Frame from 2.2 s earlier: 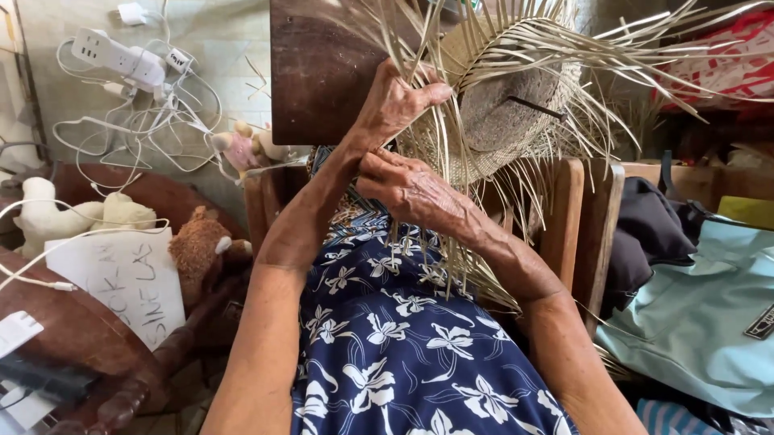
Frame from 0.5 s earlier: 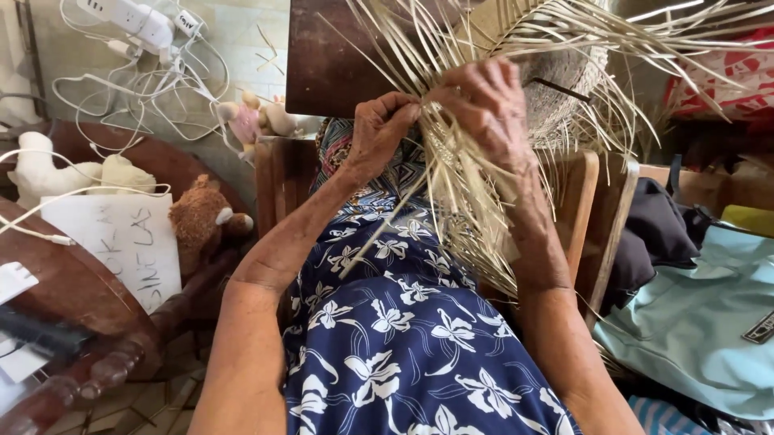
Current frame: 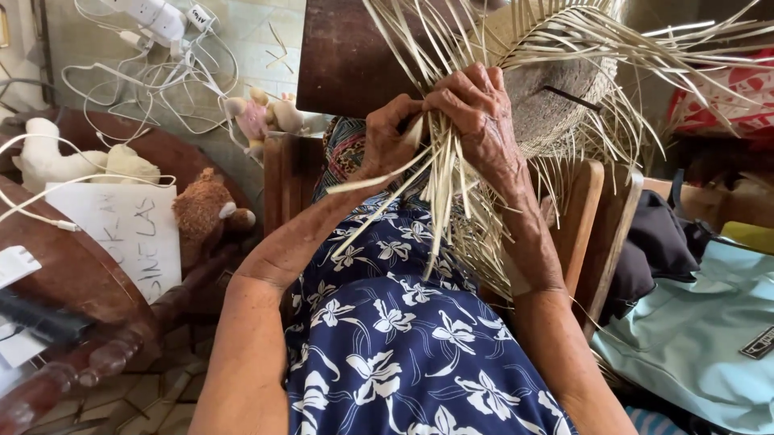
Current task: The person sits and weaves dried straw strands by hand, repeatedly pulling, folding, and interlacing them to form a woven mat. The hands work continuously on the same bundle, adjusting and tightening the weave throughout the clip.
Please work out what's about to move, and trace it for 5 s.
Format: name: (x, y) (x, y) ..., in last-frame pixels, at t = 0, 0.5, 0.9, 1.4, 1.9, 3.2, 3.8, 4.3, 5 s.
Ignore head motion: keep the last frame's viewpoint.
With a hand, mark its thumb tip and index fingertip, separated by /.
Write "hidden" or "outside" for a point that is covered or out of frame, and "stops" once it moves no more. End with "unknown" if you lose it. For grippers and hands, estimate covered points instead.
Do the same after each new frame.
left hand: (429, 115)/(428, 113) (426, 110)/(428, 107) (433, 108)/(438, 107) (430, 108)/(435, 105) (430, 106)/(435, 104) (438, 105)/(442, 105) (435, 120)/(429, 92) (441, 102)/(440, 98) (442, 104)/(452, 98)
right hand: (417, 106)/(426, 97) (414, 112)/(425, 100) (422, 116)/(431, 113) (444, 92)/(450, 77) (423, 112)/(438, 94) (444, 101)/(451, 93) (439, 74)/(438, 78) (447, 68)/(447, 85) (443, 94)/(454, 77)

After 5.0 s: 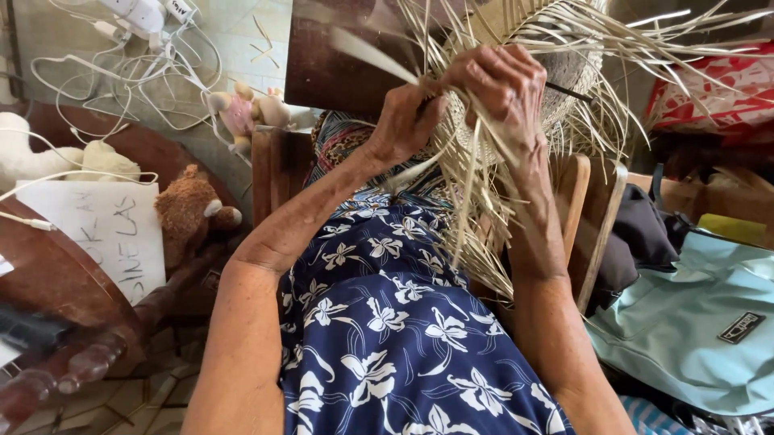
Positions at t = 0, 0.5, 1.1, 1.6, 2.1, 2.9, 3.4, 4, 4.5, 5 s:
left hand: (435, 98)/(445, 93) (442, 93)/(443, 96) (447, 90)/(453, 89) (448, 86)/(449, 95) (413, 81)/(447, 67) (446, 85)/(457, 74) (426, 91)/(440, 77) (466, 77)/(459, 88) (469, 75)/(464, 79) (456, 84)/(440, 63)
right hand: (437, 89)/(448, 71) (444, 91)/(452, 89) (452, 82)/(454, 77) (450, 68)/(457, 67) (461, 79)/(472, 73) (462, 73)/(469, 76) (471, 79)/(475, 76) (465, 52)/(463, 55) (469, 60)/(479, 56) (475, 81)/(479, 85)

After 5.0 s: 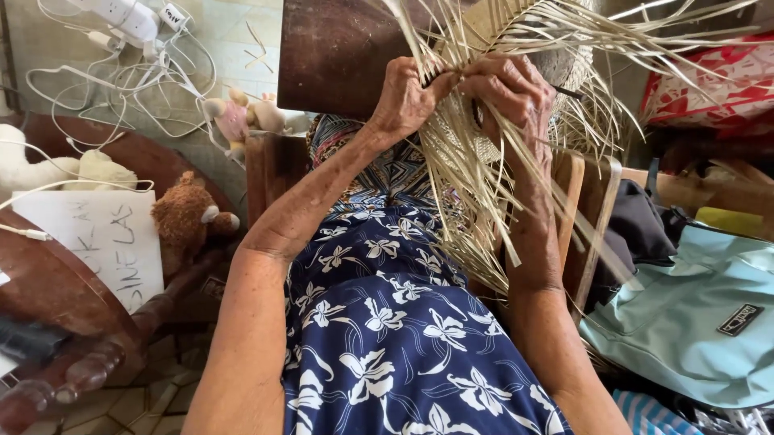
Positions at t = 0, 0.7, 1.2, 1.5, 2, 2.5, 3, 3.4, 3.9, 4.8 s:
left hand: (444, 83)/(426, 63) (453, 79)/(462, 60) (463, 70)/(470, 78) (448, 82)/(445, 51) (467, 58)/(467, 72) (441, 63)/(470, 59) (453, 68)/(446, 56) (478, 56)/(469, 77) (459, 66)/(454, 58) (469, 72)/(460, 62)
right hand: (461, 79)/(465, 84) (469, 67)/(469, 72) (472, 46)/(486, 54) (476, 67)/(480, 64) (473, 37)/(486, 51) (481, 70)/(485, 73) (487, 50)/(488, 64) (483, 28)/(482, 40) (493, 43)/(499, 53) (501, 80)/(498, 82)

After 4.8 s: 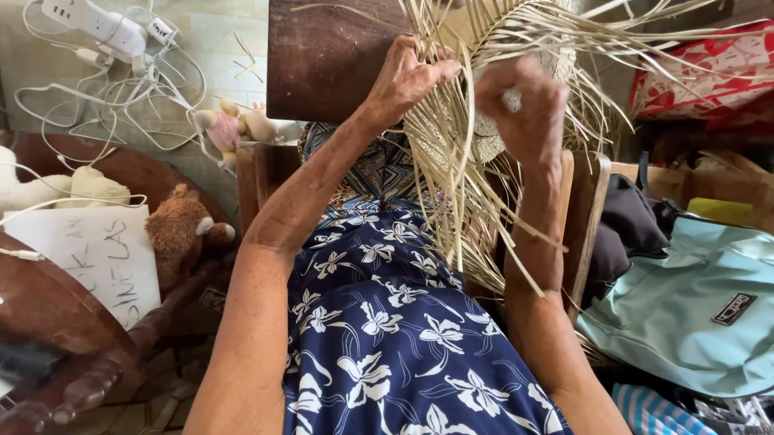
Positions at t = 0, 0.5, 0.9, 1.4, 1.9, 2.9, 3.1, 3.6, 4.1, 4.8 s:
left hand: (453, 77)/(444, 68) (451, 77)/(427, 44) (446, 76)/(417, 42) (452, 76)/(418, 42) (459, 65)/(442, 74) (442, 61)/(439, 44) (434, 59)/(432, 40) (441, 61)/(442, 43) (442, 60)/(436, 54) (456, 57)/(450, 71)
right hand: (483, 85)/(480, 88) (483, 83)/(495, 63) (483, 67)/(488, 66) (493, 76)/(497, 95) (459, 28)/(456, 50) (466, 69)/(463, 62) (476, 61)/(461, 48) (466, 69)/(465, 58) (468, 67)/(466, 61) (467, 43)/(471, 55)

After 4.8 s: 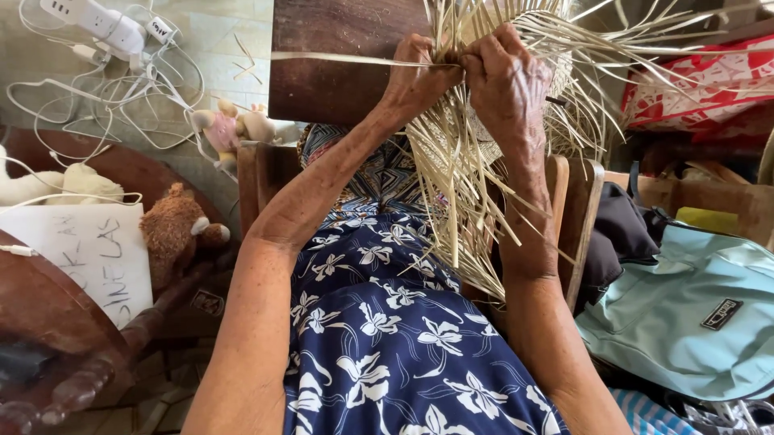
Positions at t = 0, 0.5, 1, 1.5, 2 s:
left hand: (460, 64)/(454, 77) (452, 54)/(439, 63) (432, 85)/(422, 99) (409, 119)/(406, 120) (405, 119)/(408, 121)
right hand: (471, 51)/(476, 62) (468, 71)/(469, 81) (382, 150)/(375, 159) (395, 155)/(388, 152) (430, 100)/(437, 93)

